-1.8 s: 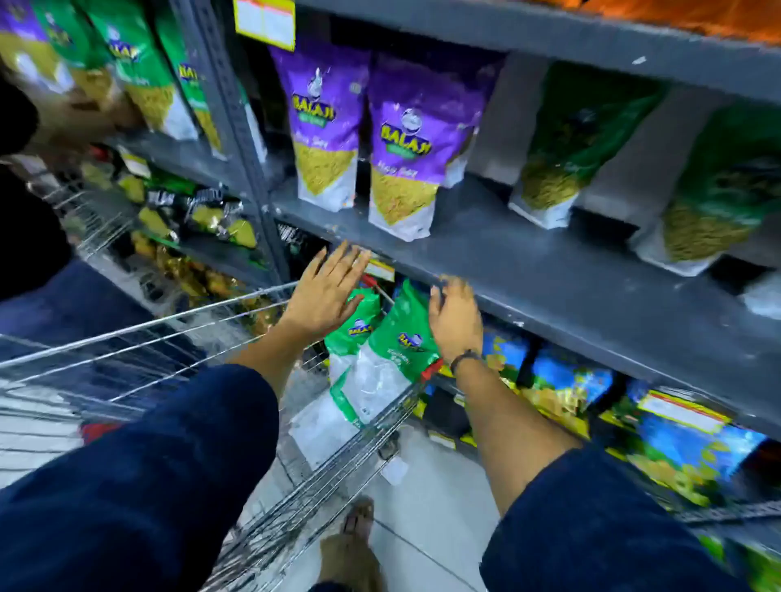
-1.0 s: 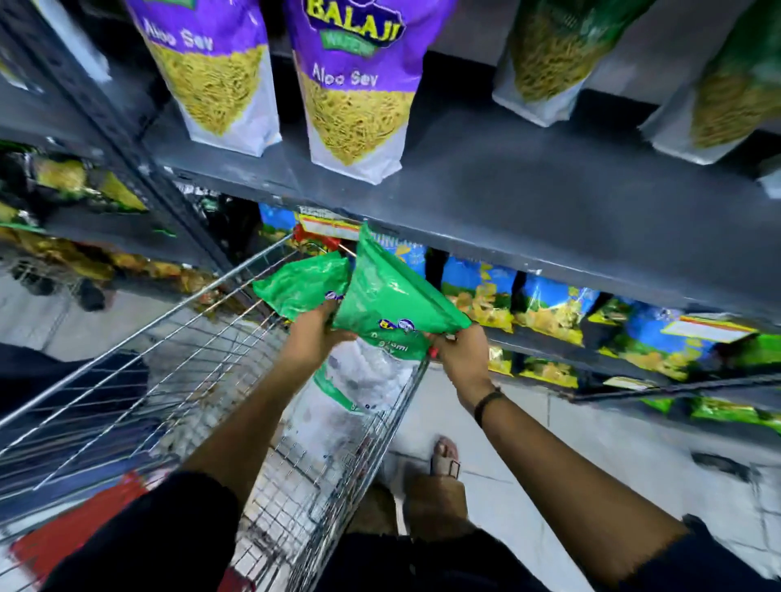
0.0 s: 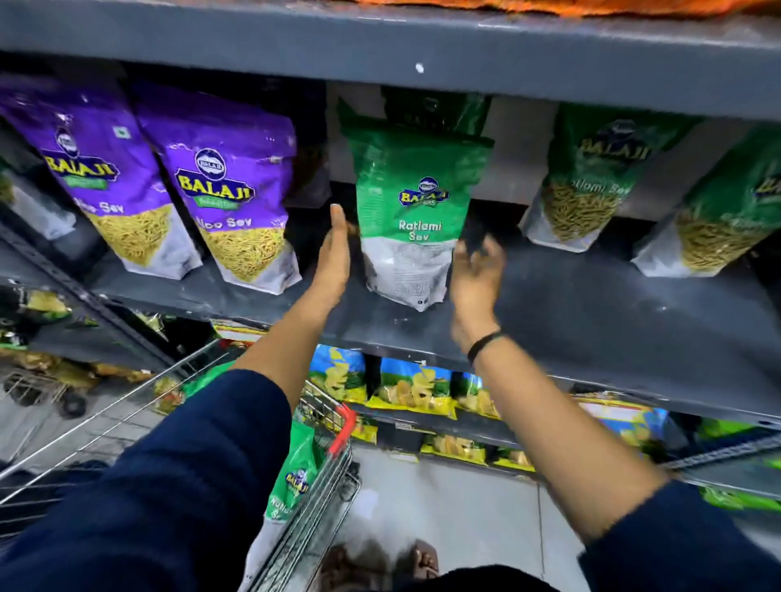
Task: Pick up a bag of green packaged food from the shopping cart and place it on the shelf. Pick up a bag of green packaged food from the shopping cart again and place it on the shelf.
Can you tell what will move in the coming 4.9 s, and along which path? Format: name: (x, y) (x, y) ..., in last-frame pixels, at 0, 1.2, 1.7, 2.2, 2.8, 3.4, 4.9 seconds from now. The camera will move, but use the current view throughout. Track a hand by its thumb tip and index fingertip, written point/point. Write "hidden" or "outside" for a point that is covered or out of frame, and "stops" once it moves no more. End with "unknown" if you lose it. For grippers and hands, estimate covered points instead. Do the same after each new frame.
green Balaji snack bag: (287, 488) (287, 488) (287, 488) (292, 487) (336, 368) (587, 228) (606, 219)
left hand: (336, 204)/(371, 238) (347, 280)/(355, 280) unknown
right hand: (452, 251)/(471, 241) (460, 251)/(451, 256) (268, 423)/(279, 411) (295, 461)/(309, 453) (358, 345)/(378, 335) (671, 173)/(678, 154) (622, 265)/(622, 256)

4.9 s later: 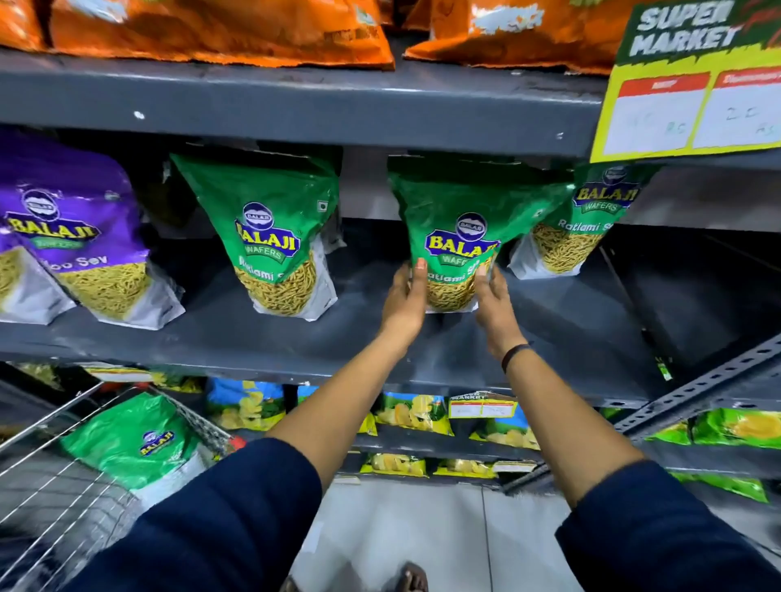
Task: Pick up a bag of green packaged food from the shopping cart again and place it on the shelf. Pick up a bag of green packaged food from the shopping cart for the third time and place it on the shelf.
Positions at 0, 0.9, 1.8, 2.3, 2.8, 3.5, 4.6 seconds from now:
green Balaji snack bag: (461, 232) hidden (442, 242) (442, 242) (442, 242) (442, 242) (447, 234)
green Balaji snack bag: (144, 449) (141, 455) (135, 402) (598, 297) (613, 264) (634, 258) (620, 268)
left hand: (415, 264)/(413, 267) (125, 478)/(127, 466) (161, 451)/(146, 422) (580, 333)/(526, 314) (573, 277)/(548, 264) (582, 246)/(571, 248) (403, 233)/(422, 238)
right hand: (475, 273)/(482, 264) (172, 461)/(171, 451) (186, 419)/(199, 419) (603, 312)/(622, 322) (627, 311)/(642, 308) (632, 315)/(639, 305) (453, 284)/(483, 256)

